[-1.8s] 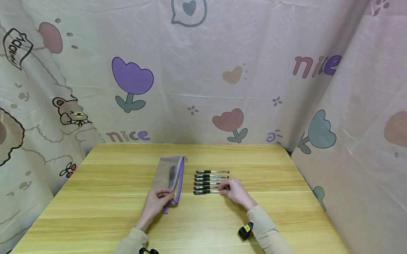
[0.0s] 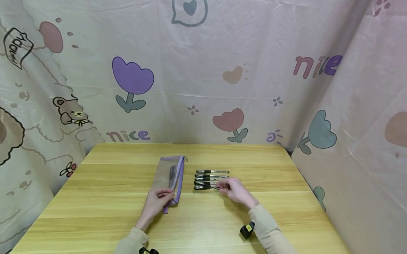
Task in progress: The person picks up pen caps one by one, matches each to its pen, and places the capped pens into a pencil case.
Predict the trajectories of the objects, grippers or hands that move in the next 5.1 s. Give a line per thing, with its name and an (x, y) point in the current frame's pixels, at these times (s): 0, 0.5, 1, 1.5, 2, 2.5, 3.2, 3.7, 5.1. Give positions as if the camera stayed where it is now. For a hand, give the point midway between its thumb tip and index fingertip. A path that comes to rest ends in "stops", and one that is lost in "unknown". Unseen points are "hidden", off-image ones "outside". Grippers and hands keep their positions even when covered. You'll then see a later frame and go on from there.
black capped gel pen: (212, 187) (211, 184) (210, 181) (206, 179) (202, 178) (197, 177) (185, 179) (179, 180) hidden
right hand: (214, 191) (211, 190) (207, 187) (201, 186) (197, 184) (192, 182) (179, 183) (173, 184) (177, 185)

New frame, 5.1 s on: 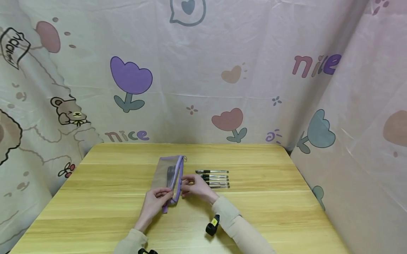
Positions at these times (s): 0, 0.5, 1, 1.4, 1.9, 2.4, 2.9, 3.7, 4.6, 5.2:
black capped gel pen: (212, 187) (212, 187) (212, 187) (212, 187) (212, 187) (211, 187) (211, 189) (210, 186) (204, 182) (197, 182)
right hand: (176, 185) (194, 187) (209, 189) (209, 189) (209, 189) (208, 190) (208, 191) (206, 190) (199, 184) (192, 182)

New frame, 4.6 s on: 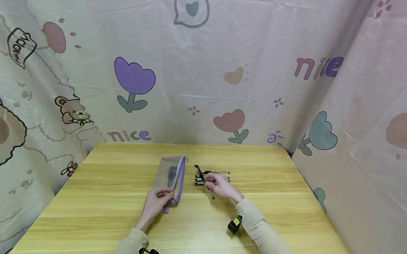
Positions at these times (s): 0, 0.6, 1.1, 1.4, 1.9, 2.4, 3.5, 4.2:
black capped gel pen: (205, 182) (198, 183) (190, 182) (185, 181) (178, 182) (176, 181) hidden hidden
right hand: (200, 185) (193, 182) (186, 181) (180, 181) (173, 182) (170, 182) (208, 187) (213, 186)

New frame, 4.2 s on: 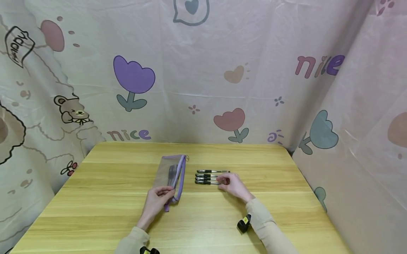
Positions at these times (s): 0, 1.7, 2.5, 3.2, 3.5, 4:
black capped gel pen: (212, 183) (212, 184) (209, 183) (201, 178) (199, 177) (191, 180)
right hand: (213, 186) (212, 187) (206, 187) (196, 181) (193, 179) (187, 180)

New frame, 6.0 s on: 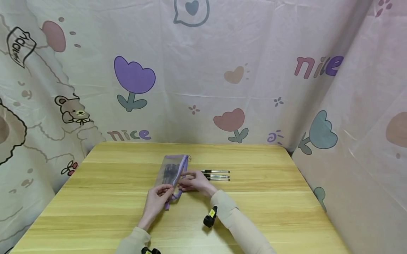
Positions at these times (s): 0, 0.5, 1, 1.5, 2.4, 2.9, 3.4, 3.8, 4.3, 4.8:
right hand: (176, 180) (192, 185) (208, 185) (216, 182) (215, 179) (214, 180) (213, 180) (213, 180) (214, 183) (213, 185)

